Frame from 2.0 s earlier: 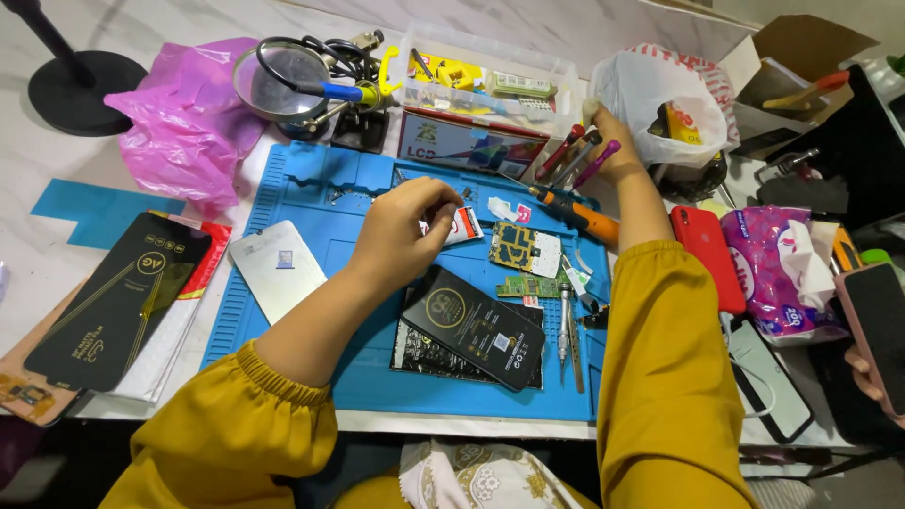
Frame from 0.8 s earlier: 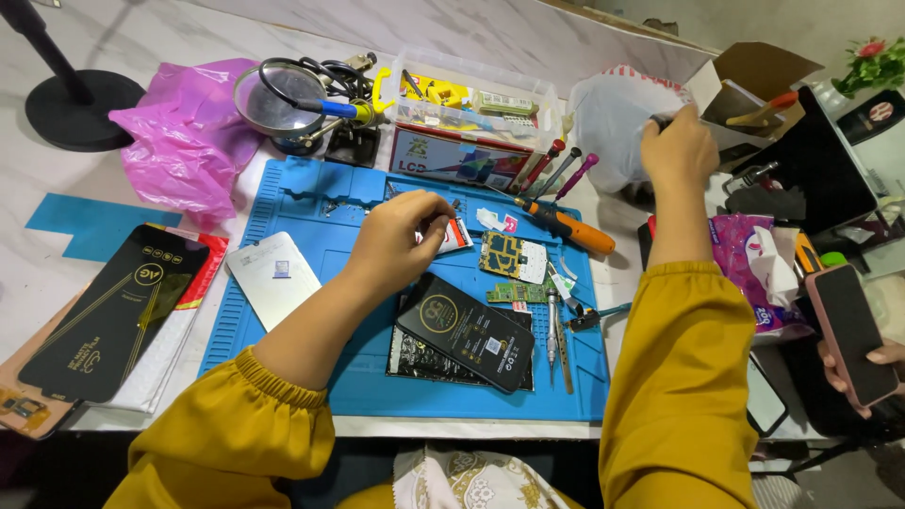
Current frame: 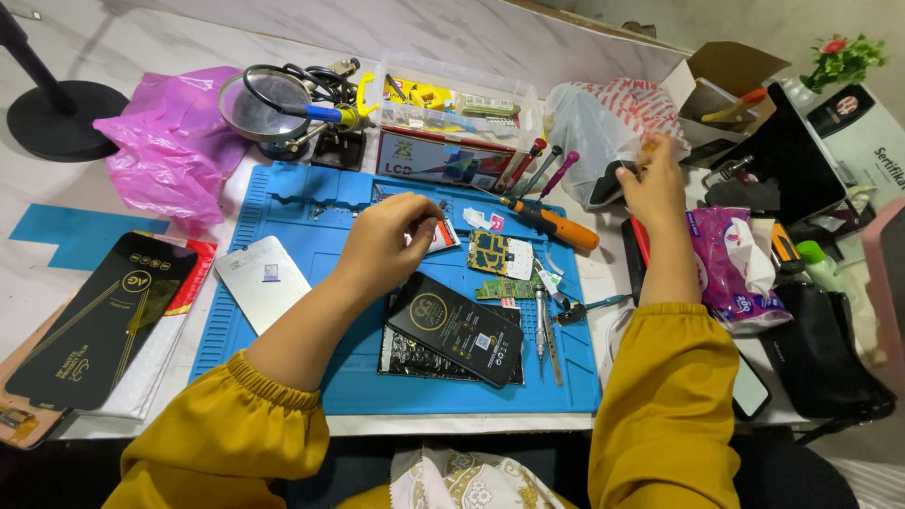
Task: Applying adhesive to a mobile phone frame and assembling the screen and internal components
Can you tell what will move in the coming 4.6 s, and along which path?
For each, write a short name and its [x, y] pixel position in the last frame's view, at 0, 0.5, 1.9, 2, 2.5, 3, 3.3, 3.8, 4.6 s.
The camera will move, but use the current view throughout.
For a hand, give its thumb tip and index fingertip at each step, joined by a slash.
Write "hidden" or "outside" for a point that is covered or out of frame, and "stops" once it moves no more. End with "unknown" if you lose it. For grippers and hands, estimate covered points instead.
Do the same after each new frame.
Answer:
black screen protector box: [611, 181] [602, 176] [661, 173] [657, 183] [690, 276] [569, 280] [453, 280] [452, 259] [428, 260]
left hand: [430, 220]/[438, 221] [431, 221]/[439, 220] [434, 210]/[444, 211] [433, 213]/[441, 213] [435, 220]/[444, 215] [516, 346]/[542, 306] [495, 348]/[499, 300] [432, 271]/[404, 204] [493, 292]/[454, 236]
right hand: [619, 170]/[648, 141] [617, 183]/[624, 177] [506, 271]/[494, 263] [510, 259]/[502, 256] [619, 271]/[619, 256] [577, 356]/[637, 345] [483, 361]/[533, 323] [516, 335]/[529, 356] [477, 333]/[507, 301]

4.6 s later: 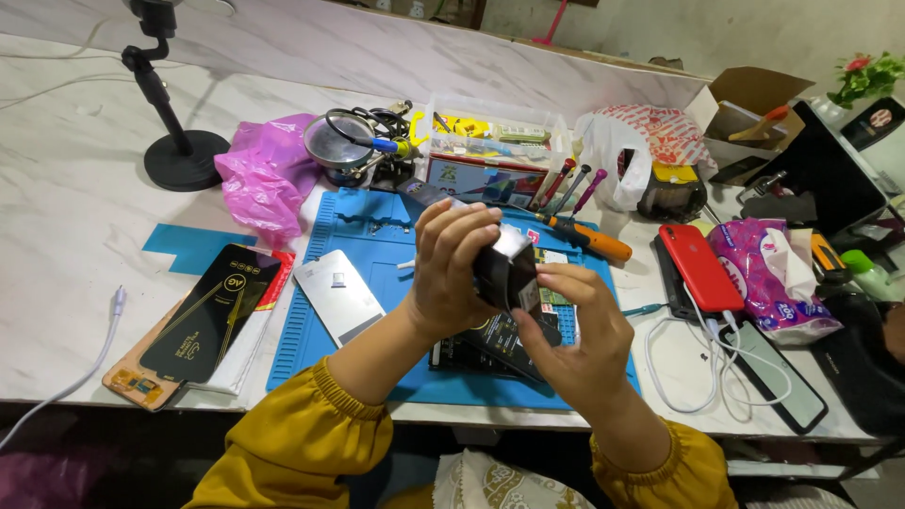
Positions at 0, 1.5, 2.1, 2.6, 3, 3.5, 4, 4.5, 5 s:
black screen protector box: [474, 247] [472, 250] [461, 253] [460, 252] [459, 254] [466, 247] [468, 246] [450, 236] [436, 213]
dark tinted screen protector: hidden hidden hidden hidden hidden hidden [531, 300] [542, 298] [610, 288]
left hand: [529, 278]/[495, 226] [508, 287]/[489, 247] [495, 282]/[479, 258] [494, 291]/[490, 270] [491, 283]/[489, 270] [494, 278]/[474, 244] [492, 272]/[477, 239] [484, 253]/[470, 233] [488, 239]/[449, 206]
right hand: [516, 308]/[541, 278] [510, 304]/[507, 308] [500, 302]/[510, 318] [510, 317]/[512, 330] [509, 310]/[515, 326] [543, 336]/[531, 341] [553, 320]/[552, 331] [597, 323]/[599, 335] [657, 313]/[675, 301]

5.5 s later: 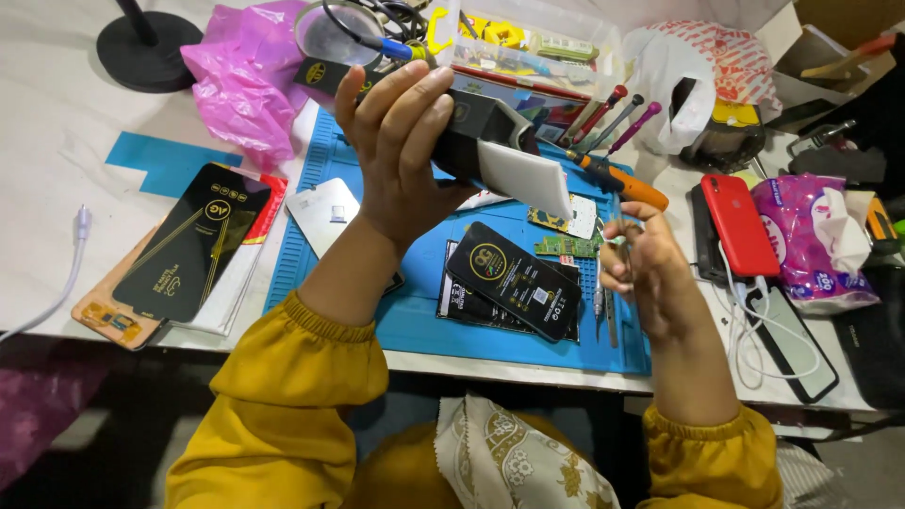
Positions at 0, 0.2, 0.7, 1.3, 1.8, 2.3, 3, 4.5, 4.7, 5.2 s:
black screen protector box: [421, 116] [419, 119] [416, 112] [422, 118] [434, 117] [440, 130] [426, 120] [436, 124] stops
dark tinted screen protector: [622, 247] [567, 296] [503, 270] [495, 272] [493, 269] [512, 275] stops
left hand: [495, 169]/[449, 109] [496, 162]/[451, 110] [473, 182]/[451, 104] [471, 179]/[453, 104] [475, 183]/[452, 101] [481, 177]/[432, 111] [466, 141]/[422, 105] [502, 173]/[441, 106] [504, 165]/[444, 105] [504, 162]/[450, 104]
right hand: [634, 241]/[622, 211] [538, 295]/[557, 234] [488, 291]/[484, 241] [479, 296]/[474, 245] [478, 299]/[476, 233] [566, 301]/[588, 240] [552, 341]/[579, 270] stops

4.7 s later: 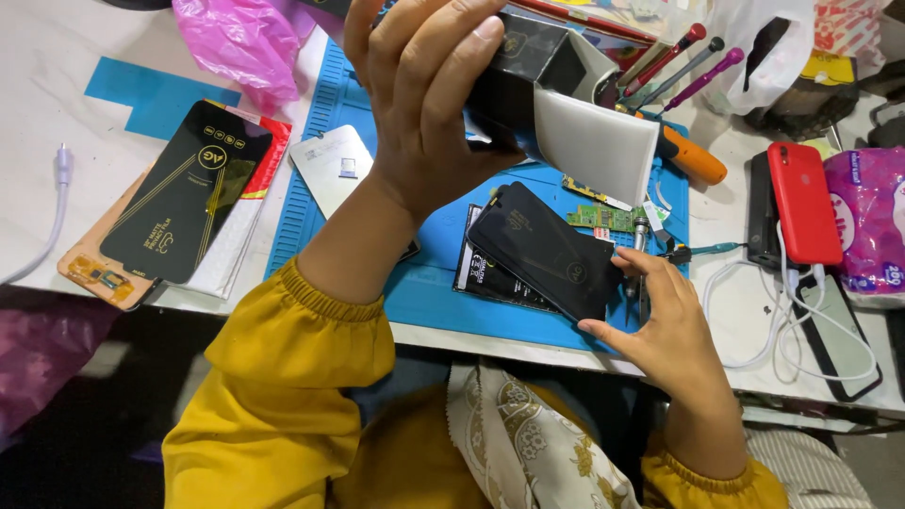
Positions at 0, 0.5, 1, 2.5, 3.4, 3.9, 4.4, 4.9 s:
black screen protector box: [474, 59] [480, 61] [481, 61] [482, 65] [476, 70] [473, 73] [472, 79] [470, 82]
left hand: [557, 124]/[489, 39] [556, 119]/[498, 38] [559, 123]/[495, 37] [566, 149]/[497, 17] [559, 150]/[491, 17] [557, 156]/[488, 19] stops
right hand: [586, 327]/[619, 253] [583, 324]/[614, 252] [582, 324]/[610, 257] [547, 309]/[562, 224] [587, 304]/[549, 264] [605, 311]/[558, 290] stops

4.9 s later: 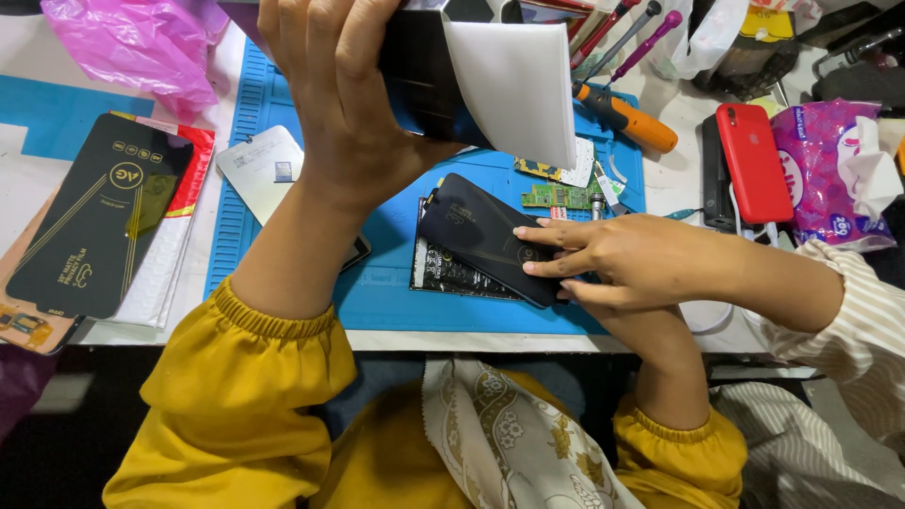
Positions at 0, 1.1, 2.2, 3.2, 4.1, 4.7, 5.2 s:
black screen protector box: [385, 64] [395, 72] [381, 69] [351, 71] [348, 70] [399, 58] [411, 69]
dark tinted screen protector: [498, 240] [492, 241] [489, 242] [478, 249] [758, 117] [734, 307] [716, 302]
left hand: [487, 141]/outside [485, 147]/[393, 2] [459, 120]/outside [362, 49]/outside [437, 117]/outside [489, 148]/[410, 10] [499, 155]/[437, 22]
right hand: [569, 289]/[525, 275] [562, 293]/[521, 276] [564, 286]/[520, 273] [543, 287]/[505, 271] [739, 155]/[797, 130] [647, 274]/[668, 288] [623, 269]/[660, 256]

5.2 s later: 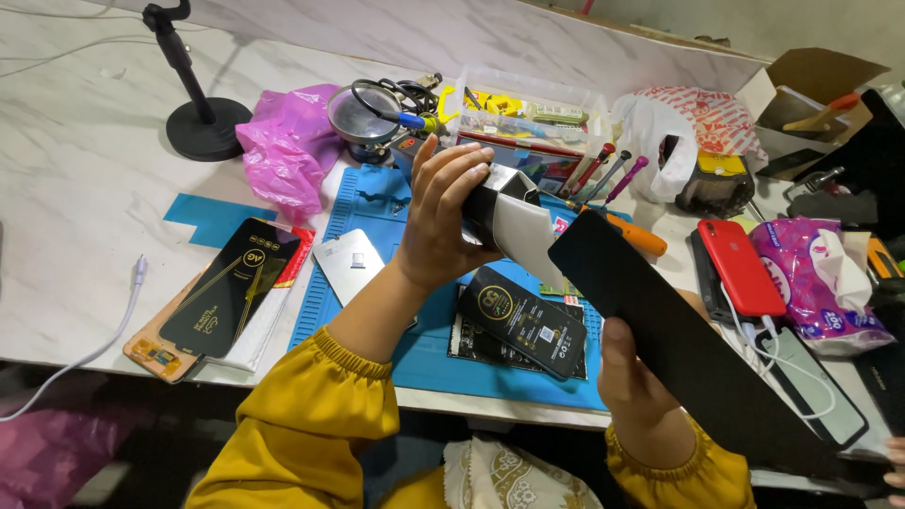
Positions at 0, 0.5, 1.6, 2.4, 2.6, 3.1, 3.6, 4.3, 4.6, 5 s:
black screen protector box: [470, 195] [471, 193] [473, 199] [471, 199] [474, 197] [477, 200] [481, 194] [487, 199] [498, 220] [767, 209]
dark tinted screen protector: [686, 346] [694, 346] [700, 346] [669, 308] [684, 291] [689, 265] [572, 182] hidden hidden hidden
left hand: [522, 245]/[486, 172] [527, 231]/[488, 167] [523, 243]/[486, 169] [532, 230]/[486, 162] [536, 231]/[489, 162] [532, 240]/[493, 166] [536, 229]/[479, 155] [521, 244]/[488, 166] [546, 259]/[546, 204] [536, 233]/[523, 181]
right hand: [614, 323]/[642, 316] [621, 315]/[647, 312] [626, 318]/[633, 328] [607, 307]/[634, 278] [607, 298]/[629, 262] [603, 269]/[618, 252] [594, 200]/[670, 158] [496, 250]/[562, 183] [528, 266]/[565, 210] [778, 246]/[857, 221]

